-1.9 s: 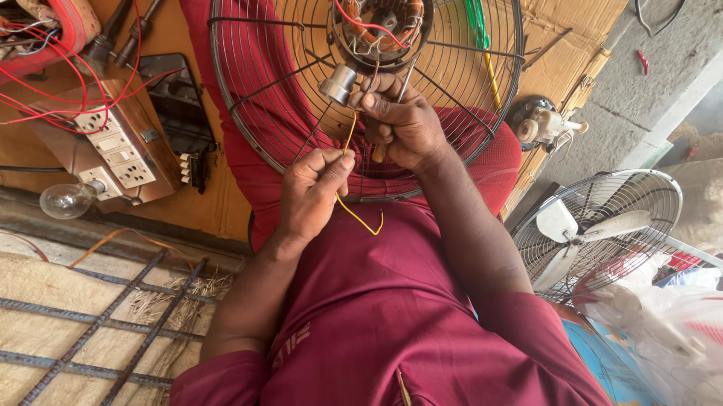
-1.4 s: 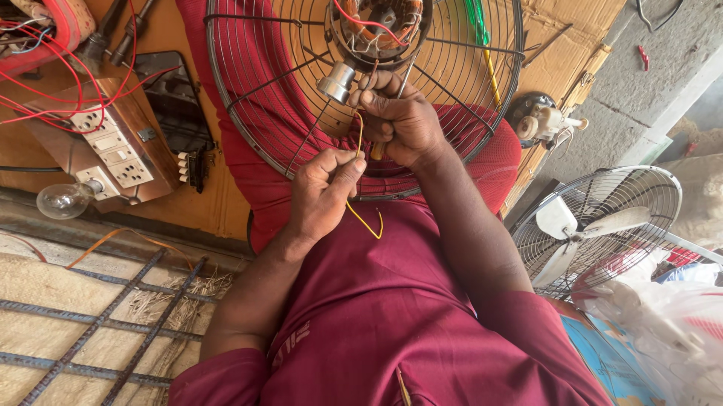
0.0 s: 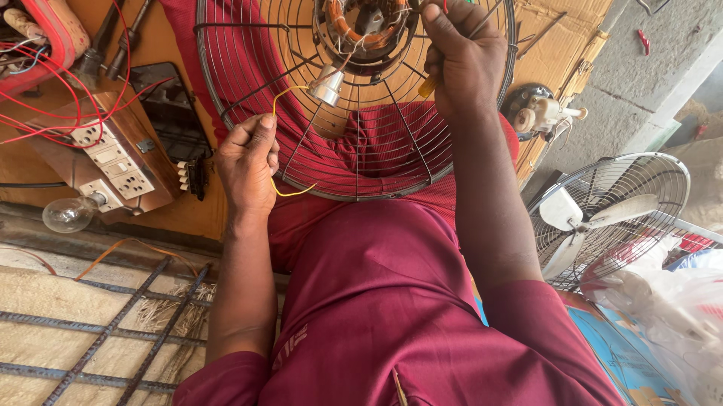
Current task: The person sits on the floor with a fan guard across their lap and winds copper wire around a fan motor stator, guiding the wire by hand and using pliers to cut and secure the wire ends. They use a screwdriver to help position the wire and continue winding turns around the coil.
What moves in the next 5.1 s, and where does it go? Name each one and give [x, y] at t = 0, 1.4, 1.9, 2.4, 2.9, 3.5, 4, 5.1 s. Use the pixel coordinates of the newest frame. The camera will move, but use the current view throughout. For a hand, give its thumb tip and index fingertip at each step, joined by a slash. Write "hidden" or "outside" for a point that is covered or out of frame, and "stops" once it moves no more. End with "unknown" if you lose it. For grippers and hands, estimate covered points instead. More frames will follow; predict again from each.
yellow-handled screwdriver: [443, 70] [441, 83] [452, 71] [464, 58] [479, 55] [511, 57] [478, 32] [453, 23]
red motor lead wire: [443, 6] [361, 15] [383, 13] [333, 18] [333, 18] [398, 1] [385, 5] [381, 2]
left hand: [267, 121]/[271, 119] [268, 115]/[273, 115] [266, 114]/[272, 114] [270, 112]/[275, 114] [295, 67]/[287, 57] outside/[391, 5] [388, 7]/[376, 17] [389, 5]/[383, 9]
right hand: [433, 12]/[437, 13] [432, 7]/[433, 10] [411, 4]/[413, 7] outside [481, 62]/[487, 48] [516, 68]/[553, 46] [493, 34]/[519, 15] [478, 12]/outside

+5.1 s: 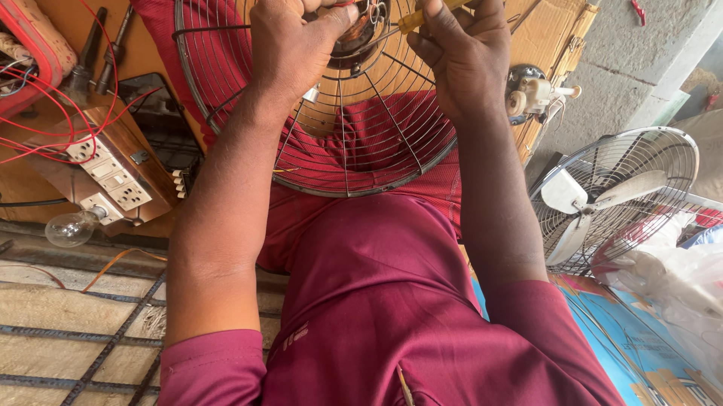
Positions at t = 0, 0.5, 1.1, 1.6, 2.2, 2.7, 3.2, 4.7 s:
yellow-handled screwdriver: [416, 19] [448, 25] [468, 11] [464, 75] [424, 71] [407, 80] stops
red motor lead wire: [342, 5] hidden hidden [239, 5] [238, 9] [234, 10] [232, 12] [235, 3]
left hand: [350, 7]/[345, 12] [349, 7]/[341, 19] [343, 5]/outside [328, 44]/[325, 27] [322, 51]/[319, 31] [318, 50]/[317, 32] [317, 50]/[314, 33] [318, 43]/[318, 26]
right hand: [438, 6]/outside [477, 20]/[475, 8] [495, 10]/[497, 4] [458, 86]/[469, 59] [397, 82]/[419, 65] [380, 86]/[399, 69] [382, 75]/[399, 65] [377, 79]/[400, 65]

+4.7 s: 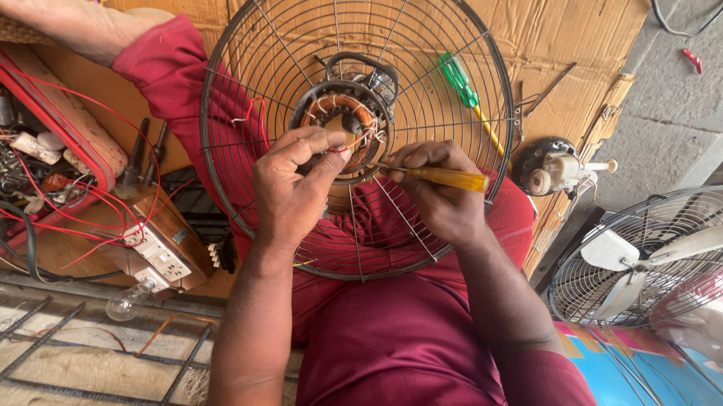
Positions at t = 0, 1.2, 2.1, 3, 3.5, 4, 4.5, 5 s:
yellow-handled screwdriver: [432, 175] [418, 142] [434, 94] [419, 85] [433, 82] [456, 69] [427, 86] [488, 80]
red motor lead wire: [264, 124] [269, 105] [282, 96] [288, 89] [288, 87] [283, 77] [286, 73] [286, 85]
left hand: [341, 153]/[340, 136] [354, 140]/[349, 120] [367, 109]/[363, 94] [375, 102]/[371, 89] [381, 113]/[374, 96] [391, 120]/[382, 105] [389, 118]/[383, 100] [390, 120]/[384, 107]
right hand: [400, 178]/[421, 168] [385, 131]/[391, 121] [398, 80]/[401, 67] [390, 79]/[389, 64] [401, 68]/[401, 62] [429, 53]/[418, 37] [403, 77]/[398, 69] [442, 79]/[437, 72]

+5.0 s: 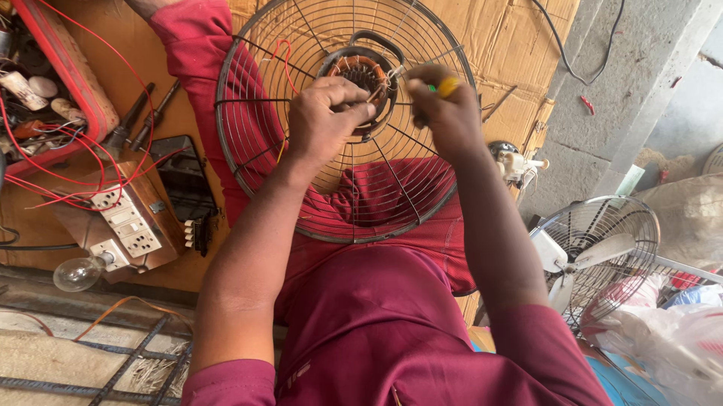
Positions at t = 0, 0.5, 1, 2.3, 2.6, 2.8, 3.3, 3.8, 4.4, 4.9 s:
yellow-handled screwdriver: [445, 89] [476, 146] [461, 148] [451, 164] [453, 163] [452, 164] [451, 164] [449, 165] [450, 165] [498, 157]
silver capacitor with yellow wire: [329, 150] [329, 150] [327, 135] hidden hidden hidden [334, 143] hidden hidden [326, 146]
red motor lead wire: [287, 70] [293, 63] [293, 69] [295, 67] [300, 68] [298, 75] [308, 87] stops
left hand: [370, 111]/[365, 100] [335, 86]/[332, 71] [349, 125]/[343, 111] [343, 119]/[340, 118] [344, 119]/[342, 118] [341, 121]/[339, 121] [320, 126]/[324, 119] [333, 126]/[333, 123] [322, 112]/[320, 114] [289, 138]/[288, 130]
right hand: [412, 85]/[407, 81] [495, 131]/[486, 126] [478, 137]/[473, 129] [461, 147]/[458, 140] [462, 146]/[459, 139] [461, 146]/[458, 139] [461, 147]/[458, 141] [460, 152]/[457, 146] [461, 152]/[457, 147] [505, 145]/[497, 137]

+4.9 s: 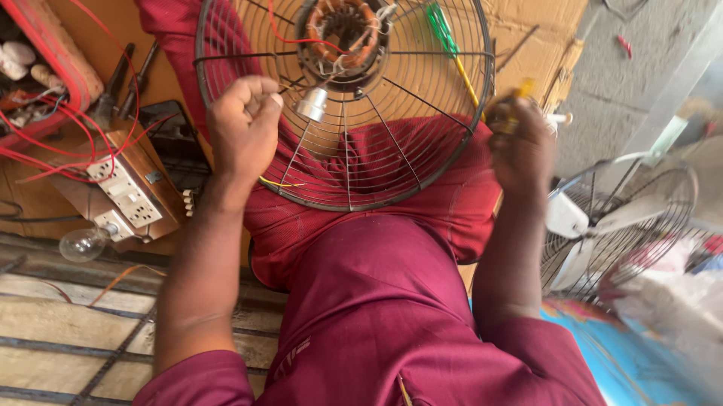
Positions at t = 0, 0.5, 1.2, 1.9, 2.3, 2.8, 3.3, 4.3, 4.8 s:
yellow-handled screwdriver: [514, 111] [536, 84] [497, 80] [453, 75] stops
red-handled pliers: hidden hidden hidden hidden hidden [613, 186] [401, 171] [573, 152] [462, 140]
left hand: [280, 98]/[277, 88] [300, 103]/[294, 94] [210, 161]/[199, 159] [198, 152]/[182, 142] [300, 87]/[289, 73] [343, 115]/[345, 109] [322, 146]/[331, 145] [299, 80]/[307, 66] [302, 89]/[304, 75]
right hand: [523, 97]/[514, 87] [522, 82]/[543, 58] [477, 66]/[470, 70] [486, 177]/[506, 179] [485, 170]/[510, 176] [603, 178]/[602, 159] [500, 218]/[441, 148] [518, 212]/[501, 208] [443, 212]/[436, 199]

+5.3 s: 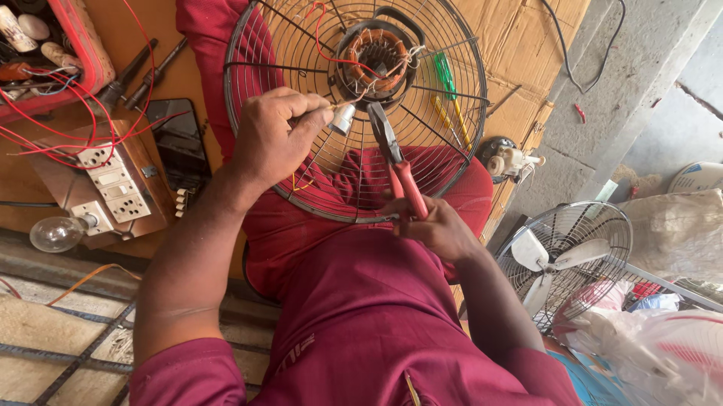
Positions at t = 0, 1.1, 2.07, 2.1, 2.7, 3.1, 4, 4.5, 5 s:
red-handled pliers: [396, 160] [379, 145] [374, 146] [374, 146] [366, 149] [366, 154] [357, 146] [358, 145] [363, 143]
left hand: [327, 111]/[326, 102] [331, 89]/[333, 86] [329, 91]/[331, 86] [329, 91]/[331, 86] [326, 94]/[329, 89] [326, 95]/[328, 91] [330, 101]/[331, 96] stops
right hand: [402, 233]/[386, 215] [384, 224]/[380, 215] [376, 227]/[373, 220] [377, 227]/[374, 220] [381, 232]/[364, 221] [379, 232]/[361, 215] [380, 228]/[344, 197] [380, 228]/[352, 204] [380, 223]/[361, 208]

